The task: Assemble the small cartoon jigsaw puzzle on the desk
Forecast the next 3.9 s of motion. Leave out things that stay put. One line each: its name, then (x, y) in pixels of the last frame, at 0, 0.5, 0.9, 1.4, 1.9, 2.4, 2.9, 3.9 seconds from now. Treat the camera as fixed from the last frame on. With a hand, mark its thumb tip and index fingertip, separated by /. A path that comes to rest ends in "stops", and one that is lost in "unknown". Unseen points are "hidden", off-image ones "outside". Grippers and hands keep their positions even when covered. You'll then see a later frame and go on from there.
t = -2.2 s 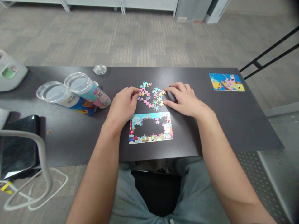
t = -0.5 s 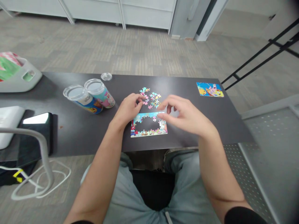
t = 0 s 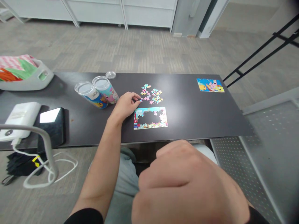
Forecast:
purple patterned puzzle piece: (141, 101) (143, 101) (145, 101) (147, 101) (152, 104) (149, 105) (150, 113) (149, 114)
left hand: (138, 103)/(140, 101) (141, 102)/(143, 101) (141, 103)/(141, 102) (147, 104)/(146, 101) (145, 102)/(142, 102) (148, 102)/(145, 103) (143, 105)/(142, 104) (145, 110)/(143, 108)

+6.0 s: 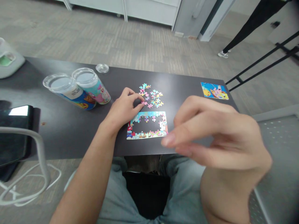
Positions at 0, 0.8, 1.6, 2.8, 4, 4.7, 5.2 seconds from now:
pink and white puzzle piece: (143, 93) (142, 93) (144, 96) (145, 94) (155, 123) stops
left hand: (142, 105)/(143, 102) (138, 103)/(140, 103) (140, 106)/(141, 103) (141, 107)/(141, 104) (149, 118)/(151, 109) (154, 122)/(153, 112) (155, 123)/(154, 112)
right hand: (175, 150)/(168, 144) (144, 92)/(146, 92) (145, 93)/(147, 93) (148, 95)/(148, 95) (157, 120)/(161, 116) (157, 121)/(157, 116) (157, 121)/(158, 116)

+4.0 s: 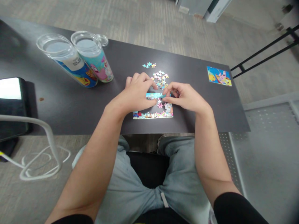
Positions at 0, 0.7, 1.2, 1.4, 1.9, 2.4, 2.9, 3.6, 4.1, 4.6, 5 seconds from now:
purple patterned puzzle piece: hidden hidden hidden hidden (153, 83) (150, 84) (150, 98) (149, 101) stops
left hand: (152, 100)/(154, 92) (157, 105)/(156, 94) (158, 106)/(157, 95) (157, 101)/(157, 94) (145, 86)/(143, 86) (144, 89)/(143, 87) (143, 90)/(142, 88) (146, 100)/(146, 91) (146, 99)/(146, 90) (145, 99)/(145, 90) (143, 97)/(144, 90)
right hand: (161, 102)/(165, 98) (161, 103)/(161, 98) (160, 103)/(161, 98) (160, 103)/(162, 98) (156, 87)/(156, 84) (153, 87)/(152, 83) (148, 99)/(149, 96) (150, 101)/(152, 97) (150, 100)/(151, 96) (152, 101)/(152, 96) (167, 86)/(168, 85)

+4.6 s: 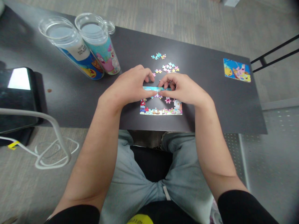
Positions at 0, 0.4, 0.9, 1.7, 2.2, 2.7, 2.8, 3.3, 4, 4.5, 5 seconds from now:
light blue multicolored puzzle piece: hidden hidden hidden hidden (168, 69) (166, 70) (166, 70) (163, 70) (180, 76) (174, 93) (173, 93)
left hand: (152, 94)/(153, 84) (151, 91)/(151, 84) (149, 84)/(148, 80) (160, 85)/(160, 76) (158, 84)/(158, 75) (160, 84)/(159, 74) (160, 84)/(159, 74) (161, 84)/(159, 74) (165, 89)/(168, 81) (165, 94)/(167, 80) (165, 95)/(166, 80)
right hand: (160, 96)/(160, 90) (177, 80)/(178, 78) (183, 74)/(183, 71) (176, 69)/(167, 68) (168, 70)/(166, 67) (165, 72)/(166, 71) (166, 72)/(165, 71) (166, 73)/(161, 69) (176, 81)/(177, 75) (171, 99)/(176, 95) (172, 95)/(176, 93)

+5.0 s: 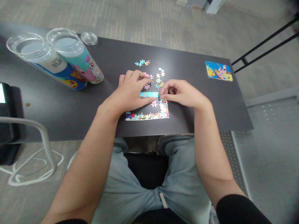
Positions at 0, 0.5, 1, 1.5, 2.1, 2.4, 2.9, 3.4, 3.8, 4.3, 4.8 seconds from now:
pink puzzle piece: (147, 86) (147, 86) (147, 86) (147, 86) (143, 86) stops
yellow patterned puzzle piece: hidden hidden hidden hidden (161, 75) (162, 76) (163, 76) (157, 80) (157, 81) hidden hidden
left hand: (152, 100)/(153, 85) (152, 99)/(153, 85) (144, 88)/(148, 80) (144, 87)/(149, 87) (143, 88)/(147, 89) (141, 87)/(143, 87) (134, 84)/(138, 84) (131, 84)/(139, 82) (133, 85)/(138, 83) (130, 85)/(138, 82) (136, 84)/(137, 81)
right hand: (159, 100)/(162, 97) (160, 98)/(162, 95) (169, 78)/(170, 77) (160, 83)/(158, 81) (163, 74)/(158, 70) (167, 71)/(162, 68) (165, 77)/(164, 73) (159, 84)/(158, 82) (158, 84)/(157, 82) (145, 88)/(141, 85) (145, 88)/(142, 87)

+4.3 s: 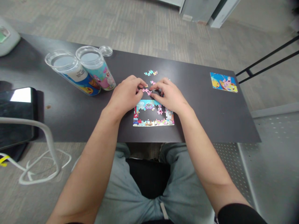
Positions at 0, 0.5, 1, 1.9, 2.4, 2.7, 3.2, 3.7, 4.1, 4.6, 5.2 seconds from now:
pink puzzle piece: (149, 93) (150, 93) (152, 96) (155, 93) stops
orange and pink puzzle piece: (155, 73) (155, 73) (155, 73) (155, 73) (155, 73) (155, 73) (155, 72) (158, 75) (160, 78) stops
left hand: (139, 92)/(146, 89) (144, 91)/(145, 88) (142, 91)/(145, 91) (142, 92)/(145, 84) (143, 93)/(148, 91) (145, 92)/(147, 90) (146, 91)/(147, 90) (143, 90)/(145, 91) (143, 93)/(145, 91) (138, 92)/(146, 91) (140, 94)/(145, 89)
right hand: (152, 95)/(149, 93) (152, 95)/(149, 94) (152, 98)/(151, 96) (161, 88)/(155, 83) (168, 82)/(166, 77) (167, 74)/(166, 71) (155, 74)/(155, 72) (158, 77)/(160, 74) (158, 77)/(163, 75) (169, 71)/(172, 71) (168, 75)/(170, 73)

